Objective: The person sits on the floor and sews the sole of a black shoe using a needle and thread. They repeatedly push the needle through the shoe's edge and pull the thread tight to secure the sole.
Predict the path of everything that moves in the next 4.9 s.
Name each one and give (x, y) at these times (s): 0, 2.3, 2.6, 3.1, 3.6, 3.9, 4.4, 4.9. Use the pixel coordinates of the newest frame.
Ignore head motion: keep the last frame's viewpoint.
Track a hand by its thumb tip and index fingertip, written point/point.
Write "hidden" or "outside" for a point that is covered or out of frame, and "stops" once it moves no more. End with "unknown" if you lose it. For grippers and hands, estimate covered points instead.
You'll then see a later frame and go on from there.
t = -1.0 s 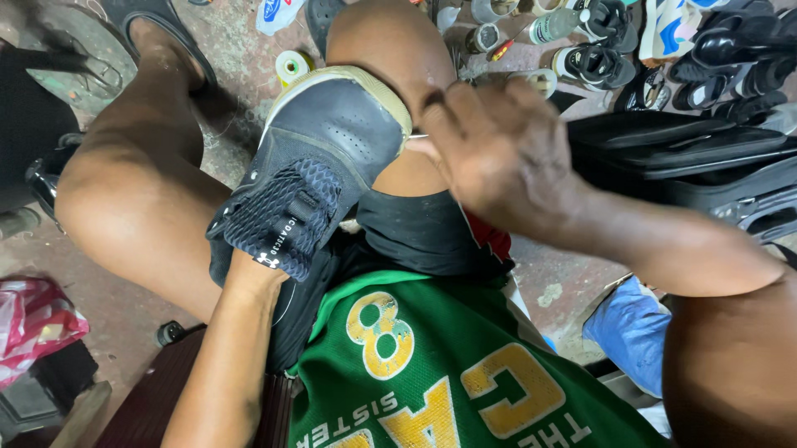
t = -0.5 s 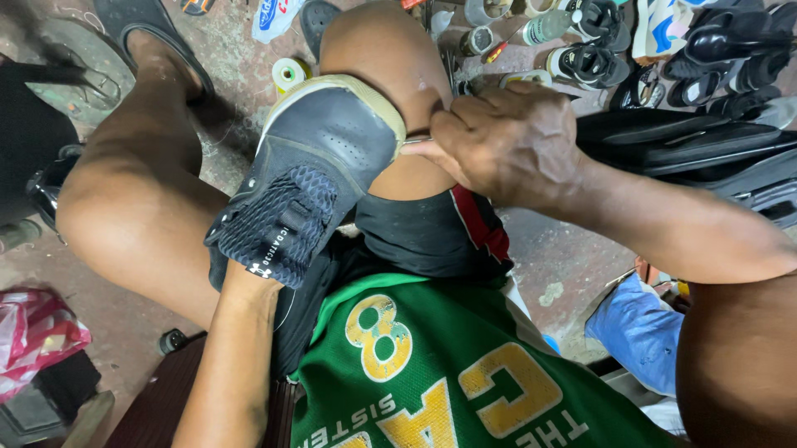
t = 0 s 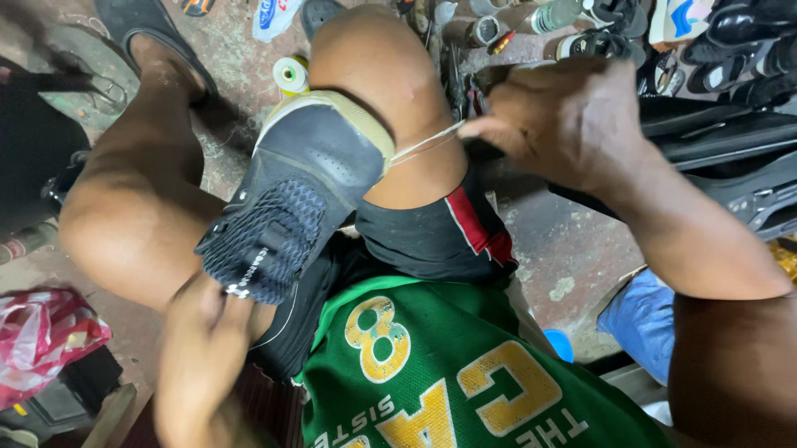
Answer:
black sneaker with cream sole: (299, 193) (259, 152) (252, 173) (247, 170) (279, 169) (302, 148) (274, 154) (284, 177)
brass-handled stitching awl: (466, 122) hidden hidden (413, 131) (439, 133) (457, 115) (430, 111) (432, 150)
white sewing thread: (426, 142) (416, 153) (411, 167) (388, 131) (411, 133) (443, 100) (426, 106) (410, 145)
left hand: (262, 261)/(273, 231) (440, 170)/(400, 33) (430, 181)/(386, 40) (167, 333)/(77, 321) (108, 344)/(141, 343) (218, 265)/(204, 270) (103, 324)/(97, 329) (243, 272)/(235, 271)

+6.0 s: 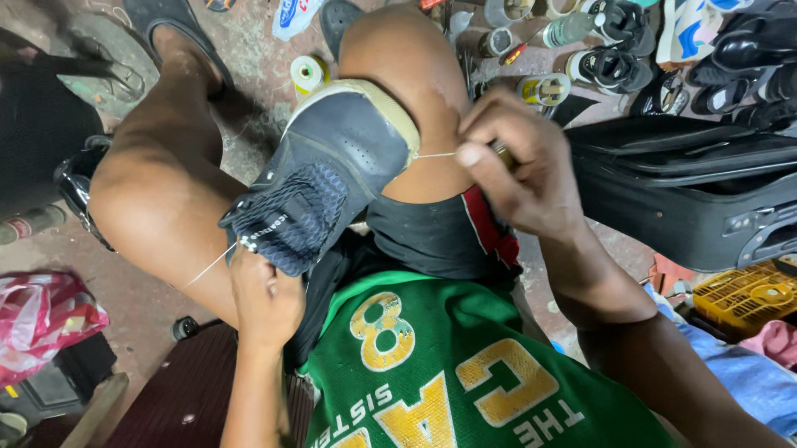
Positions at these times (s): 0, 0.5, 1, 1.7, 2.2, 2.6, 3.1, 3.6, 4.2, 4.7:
black sneaker with cream sole: (321, 174) (306, 173) (301, 180) (357, 175) (368, 171) (375, 171) (369, 168) (359, 175) (346, 186) (315, 198)
brass-handled stitching awl: (503, 154) (468, 152) (435, 150) hidden hidden (437, 155) (440, 148) (442, 144) (433, 144) (462, 153)
white sewing thread: (436, 156) (443, 114) (201, 281) (228, 284) (446, 131) (445, 124) (451, 121) (458, 121) (457, 123) (214, 284)
left hand: (299, 243)/(303, 240) (303, 240)/(299, 230) (287, 255)/(290, 254) (266, 220)/(292, 201) (239, 206)/(313, 173) (236, 192)/(312, 157) (250, 207)/(315, 161) (269, 192)/(328, 148) (294, 203)/(338, 164) (265, 190)/(323, 165)
right hand: (458, 150)/(470, 160) (375, 165)/(402, 168) (389, 136)/(412, 148) (475, 97)/(466, 120) (493, 158)/(480, 149) (466, 162)/(444, 147) (477, 164)/(451, 142) (494, 183)/(454, 140) (476, 173)/(443, 143) (428, 157)/(437, 151)

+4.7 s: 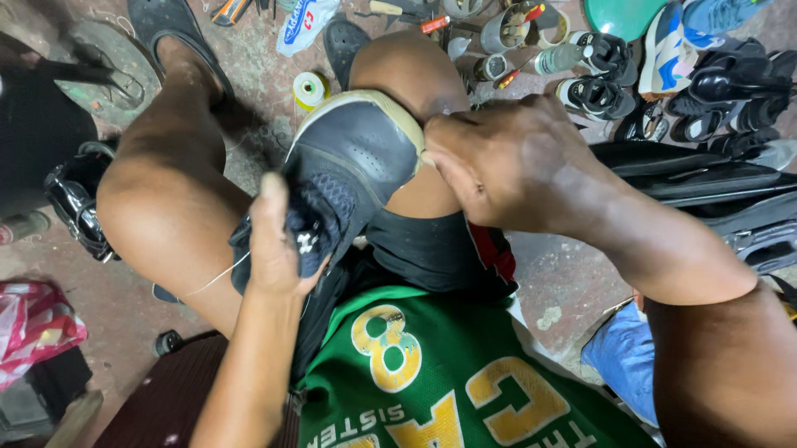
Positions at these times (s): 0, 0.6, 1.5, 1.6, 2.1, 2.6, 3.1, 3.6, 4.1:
black sneaker with cream sole: (334, 184) (313, 203) (265, 219) (263, 215) (267, 208) (259, 207) (337, 172) (333, 185) (330, 175)
brass-handled stitching awl: (469, 154) (502, 165) (502, 165) (502, 165) (502, 165) (502, 165) (502, 165) (476, 156) (445, 151)
white sewing thread: (214, 279) (215, 290) (286, 286) (289, 280) (296, 296) (240, 318) (222, 315) (292, 314) (434, 157)
left hand: (271, 185)/(328, 165) (121, 338)/(136, 349) (266, 321)/(226, 311) (266, 311)/(234, 309) (256, 357)/(246, 342) (186, 357)/(201, 353) (339, 239)/(343, 214) (332, 239)/(333, 220) (335, 209)/(337, 192)
right hand: (437, 156)/(446, 150) (464, 201)/(507, 141) (300, 249)/(266, 215) (300, 248)/(266, 214) (303, 246)/(270, 213) (289, 257)/(252, 231) (358, 270)/(331, 222) (497, 156)/(488, 143) (461, 157)/(461, 142)

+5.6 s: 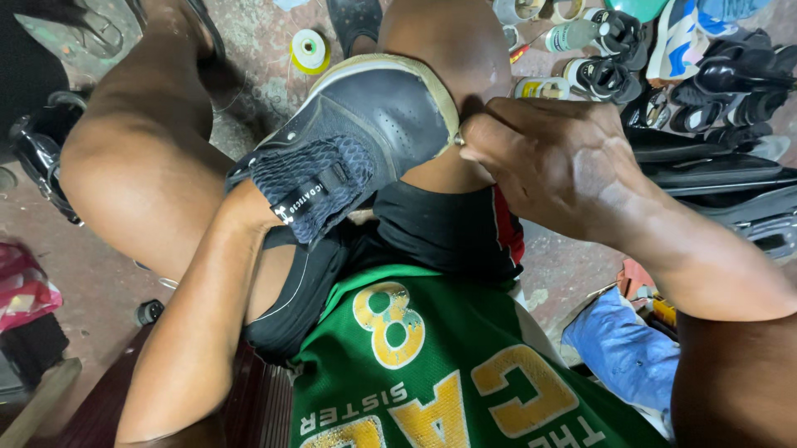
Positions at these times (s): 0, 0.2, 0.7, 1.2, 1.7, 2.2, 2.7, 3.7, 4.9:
brass-handled stitching awl: (460, 141) (464, 145) (461, 129) (481, 115) (501, 102) hidden hidden (507, 119) (590, 153)
white sewing thread: hidden hidden hidden hidden (471, 113) (485, 142) (504, 134) (487, 120) (502, 164)
left hand: (344, 183)/(353, 163) (341, 189)/(349, 170) (338, 187)/(346, 168) (334, 183)/(345, 162) (323, 179)/(334, 158) (325, 217)/(307, 206) (486, 155)/(504, 135) (465, 128)/(470, 113) (488, 173)/(518, 80)
right hand: (479, 147)/(489, 145) (482, 152)/(489, 139) (468, 143)/(488, 124) (477, 140)/(483, 119) (498, 127)/(566, 110) (507, 157)/(571, 141) (510, 144)/(570, 137) (523, 160)/(522, 163) (519, 163)/(527, 157)

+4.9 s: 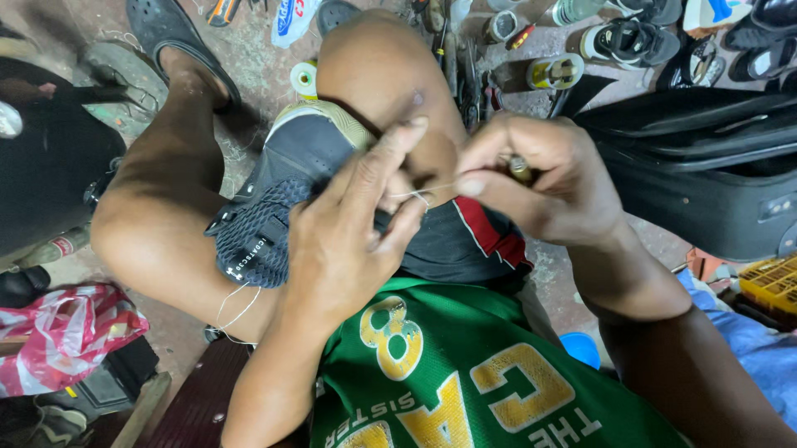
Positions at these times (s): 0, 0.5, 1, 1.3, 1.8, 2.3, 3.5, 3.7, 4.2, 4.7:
black sneaker with cream sole: (284, 187) (284, 187) (284, 187) (284, 187) (284, 187) (285, 190) (296, 190) (304, 183) (302, 188) (309, 186)
brass-handled stitching awl: (519, 167) hidden hidden hidden (416, 168) (424, 157) (422, 159) (424, 161) (419, 170) hidden
white sewing thread: (423, 193) (411, 157) (391, 185) (398, 186) (398, 164) (400, 165) (391, 156) (400, 157) (401, 159) (427, 162)
left hand: (419, 201)/(402, 123) (416, 200)/(354, 100) (413, 202)/(341, 97) (413, 200)/(338, 87) (226, 314)/(208, 285) (207, 323)/(213, 319) (191, 316)/(181, 297) (241, 259)/(233, 241) (253, 263)/(236, 305) (245, 266)/(235, 308)

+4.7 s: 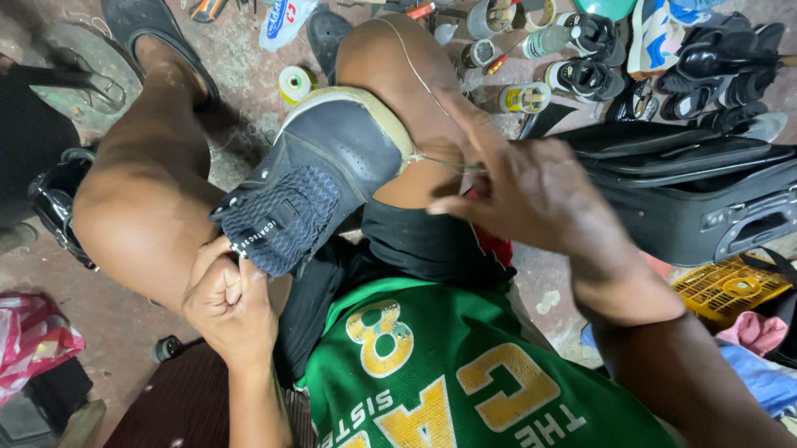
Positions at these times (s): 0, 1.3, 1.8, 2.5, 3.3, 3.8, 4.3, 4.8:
black sneaker with cream sole: (314, 179) (306, 183) (312, 171) (316, 198) (316, 206) (333, 207) (335, 204) (320, 177)
brass-handled stitching awl: hidden hidden hidden hidden hidden (515, 140) (563, 150) hidden
white sewing thread: (436, 159) (374, 68) (372, 60) (397, 85) (394, 91) (457, 157) (495, 147) (468, 134)
left hand: (250, 253)/(238, 296) (258, 267)/(236, 303) (246, 259)/(228, 290) (329, 257)/(323, 197) (265, 305)/(245, 349) unknown
right hand: (433, 210)/(450, 91) (364, 147)/(383, 163) (388, 111)/(406, 134) (472, 138)/(476, 164) (467, 119)/(472, 147) (510, 93)/(508, 107) (572, 107)/(565, 147) (730, 66)/(703, 79)

